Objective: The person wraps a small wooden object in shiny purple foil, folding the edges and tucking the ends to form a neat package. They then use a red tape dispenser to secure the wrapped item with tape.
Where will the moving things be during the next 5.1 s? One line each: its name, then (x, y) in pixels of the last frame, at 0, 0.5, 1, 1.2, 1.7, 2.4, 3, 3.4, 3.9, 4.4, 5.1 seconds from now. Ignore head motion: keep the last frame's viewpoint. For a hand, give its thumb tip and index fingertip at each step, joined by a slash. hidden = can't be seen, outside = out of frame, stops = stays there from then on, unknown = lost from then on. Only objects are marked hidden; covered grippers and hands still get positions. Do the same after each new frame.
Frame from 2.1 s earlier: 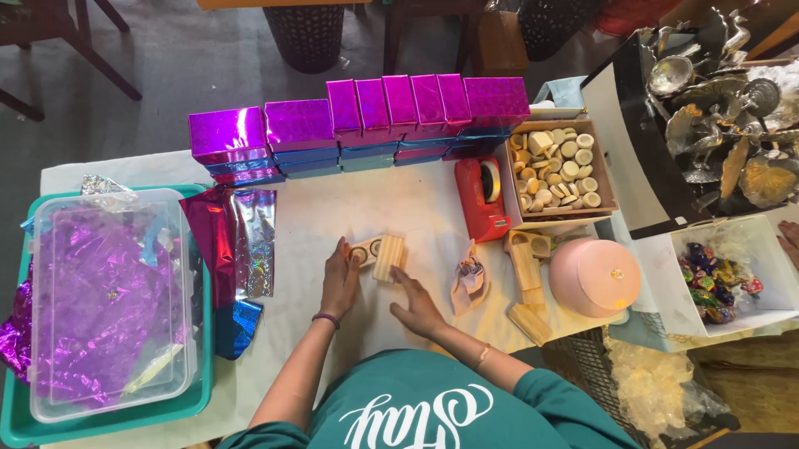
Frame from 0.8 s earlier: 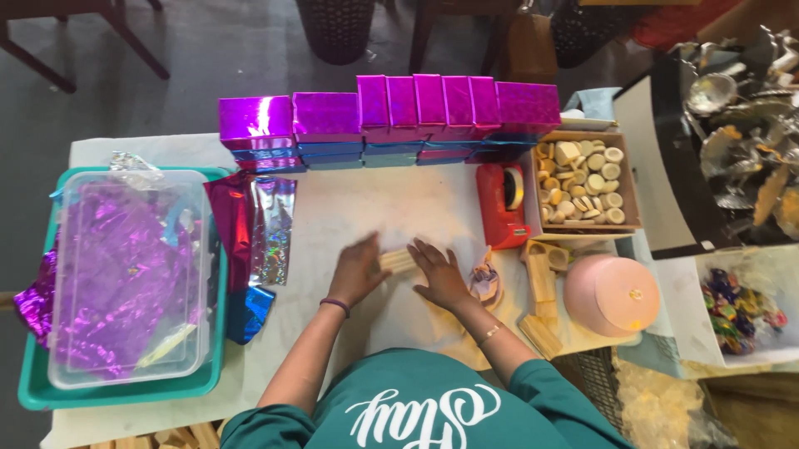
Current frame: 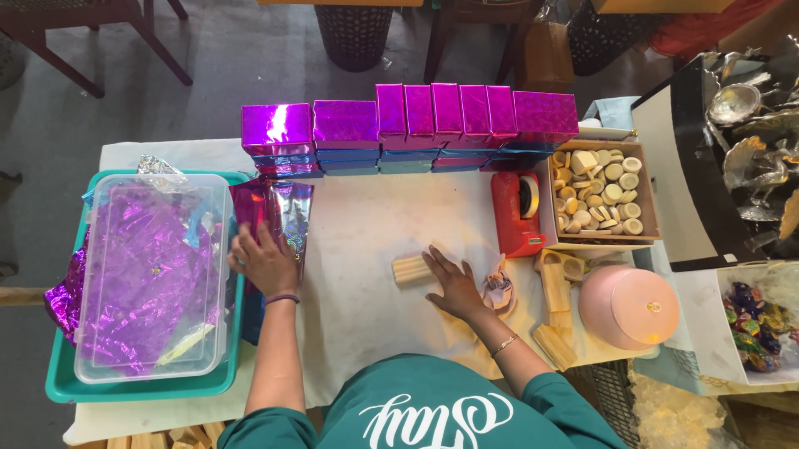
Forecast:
small ridged wooden box: (413, 268) (413, 268) (413, 268) (413, 268) (413, 268) (413, 268) (413, 268) (428, 280) (426, 286) (453, 274) (453, 274)
purple and silver foil wrapper: (253, 212) (249, 211) (265, 216) (260, 210) (269, 219) (275, 211) (269, 217) (364, 239) (342, 244) (396, 280) (398, 295)
purple and silver foil sheet: hidden hidden hidden hidden hidden hidden hidden (361, 208) (364, 216) (346, 242) (344, 236)
left hand: (283, 237)/(261, 221) (257, 222)/(221, 200) (261, 220)/(257, 222) (258, 212)/(251, 218) (262, 208)/(253, 208) (258, 209)/(264, 208) (288, 194)/(282, 184) (389, 281)/(394, 276) (384, 279)/(368, 252) (410, 354)/(404, 336) (360, 272)/(352, 240)
right hand: (429, 300)/(426, 254) (429, 300)/(426, 255) (429, 298)/(426, 253) (430, 299)/(427, 254) (431, 299)/(428, 254) (431, 301)/(426, 255) (431, 302)/(427, 257) (441, 302)/(447, 270) (435, 305)/(436, 275) (410, 307)/(402, 279) (415, 316)/(412, 290)

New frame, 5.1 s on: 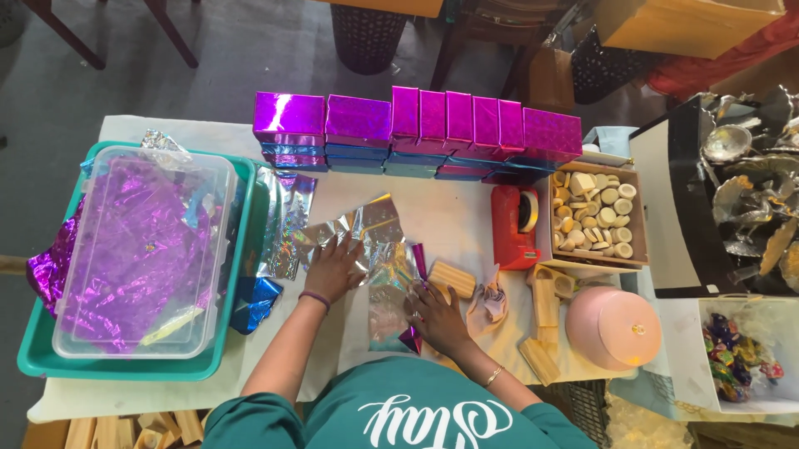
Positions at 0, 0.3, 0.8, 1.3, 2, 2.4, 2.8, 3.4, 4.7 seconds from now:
small ridged wooden box: (452, 278) (452, 278) (452, 278) (452, 278) (452, 278) (452, 278) (451, 277) (419, 280) (416, 267)
purple and silver foil wrapper: (396, 297) (397, 298) (399, 300) (399, 300) (399, 300) (399, 300) (399, 300) (404, 268) (406, 282)
purple and silver foil sheet: (350, 233) (341, 245) (292, 233) (296, 258) (289, 245) (286, 245) (281, 253) stops
left hand: (361, 271)/(356, 239) (342, 272)/(333, 247) (296, 262)/(274, 240) (306, 251)/(274, 233) (307, 236)/(274, 218) (305, 243)/(271, 225) (385, 306)/(384, 277) (400, 313)/(379, 260) (406, 293)/(395, 249)
right hand: (411, 319)/(410, 293) (410, 308)/(412, 296) (406, 309)/(411, 293) (406, 310)/(411, 294) (408, 309)/(411, 294) (415, 308)/(414, 295) (446, 291)/(458, 264) (422, 300)/(428, 270) (444, 316)/(440, 312)

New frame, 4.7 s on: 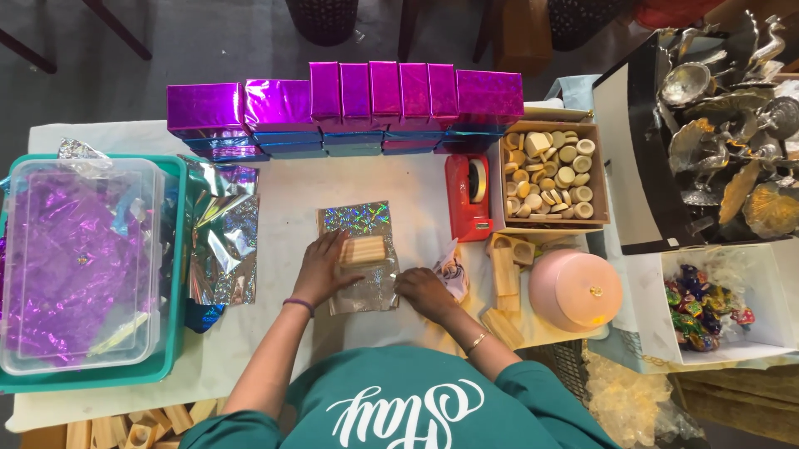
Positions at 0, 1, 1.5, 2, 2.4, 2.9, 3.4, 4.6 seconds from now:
purple and silver foil wrapper: (360, 264) (361, 240) (356, 241) (357, 239) stops
left hand: (359, 275)/(344, 232) (335, 239)/(336, 238) (337, 239)/(336, 236) (353, 273)/(346, 238) (344, 258)/(345, 247) (349, 265)/(346, 239) (357, 267)/(351, 244) (356, 272)/(352, 241)
right hand: (402, 295)/(398, 291) (376, 250)/(387, 209) (369, 259)/(369, 235) (374, 269)/(365, 233) (377, 266)/(366, 236) stops

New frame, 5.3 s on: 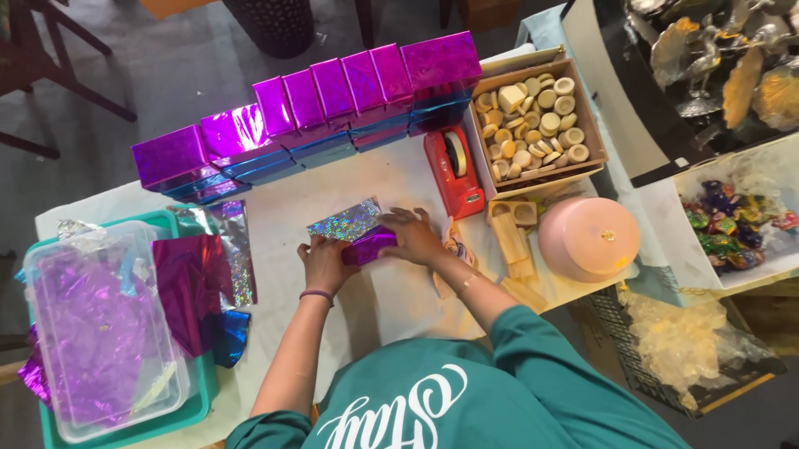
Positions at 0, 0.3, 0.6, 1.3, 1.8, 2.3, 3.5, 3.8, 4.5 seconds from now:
purple and silver foil wrapper: (358, 236) (358, 238) (359, 239) (356, 242) (357, 242) (358, 243) (351, 261) stops
piece of clear tape: hidden hidden (470, 200) (471, 194) (478, 208) (436, 226) hidden hidden (360, 251)
left hand: (358, 271)/(350, 248) (358, 274)/(348, 250) (358, 275)/(348, 250) (357, 275)/(347, 251) (357, 276)/(349, 251) (356, 275)/(349, 253) (355, 286)/(352, 270) stops
right hand: (381, 255)/(378, 221) (475, 191)/(476, 188) (473, 190)/(476, 188) (478, 192)/(476, 192) (476, 209)/(493, 197) (437, 233)/(437, 222) (360, 257)/(351, 227) (378, 215)/(372, 200) (363, 252)/(357, 250)

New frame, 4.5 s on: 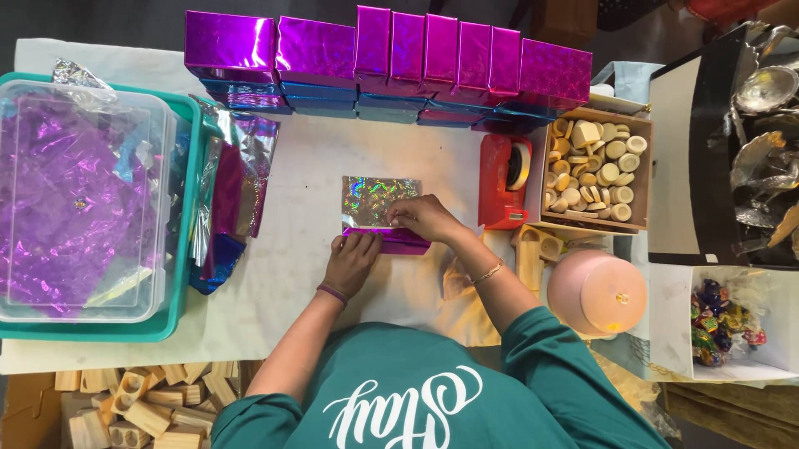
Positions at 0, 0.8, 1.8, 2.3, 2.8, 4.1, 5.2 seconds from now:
left hand: (370, 252)/(377, 235) (370, 252)/(378, 233) (371, 251)/(378, 235) (372, 252)/(378, 236) (371, 253)/(379, 234) (376, 249)/(377, 222) (355, 216)/(363, 204)
right hand: (396, 221)/(390, 217) (383, 223)/(373, 216) (397, 214)/(393, 209) (383, 223)/(375, 215) (387, 229)/(379, 213) (415, 205)/(427, 187) (407, 200)/(421, 152)

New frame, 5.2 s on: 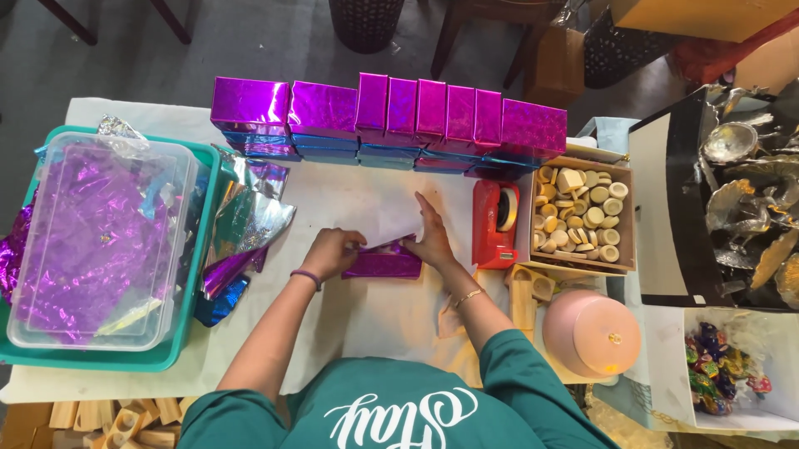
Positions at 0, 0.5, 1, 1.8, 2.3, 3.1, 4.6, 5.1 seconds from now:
left hand: (354, 252)/(362, 242) (359, 279)/(362, 268) (357, 280)/(365, 266) (359, 261)/(363, 254) (362, 259)/(366, 252) (365, 260)/(367, 255) (372, 267)/(376, 256) (370, 265)/(375, 255)
right hand: (402, 239)/(415, 196) (415, 275)/(408, 270) (392, 298)/(394, 258) (389, 263)/(386, 255) (390, 259)/(387, 245) (397, 267)/(388, 236) (509, 244)/(512, 240) (510, 245)/(510, 245)

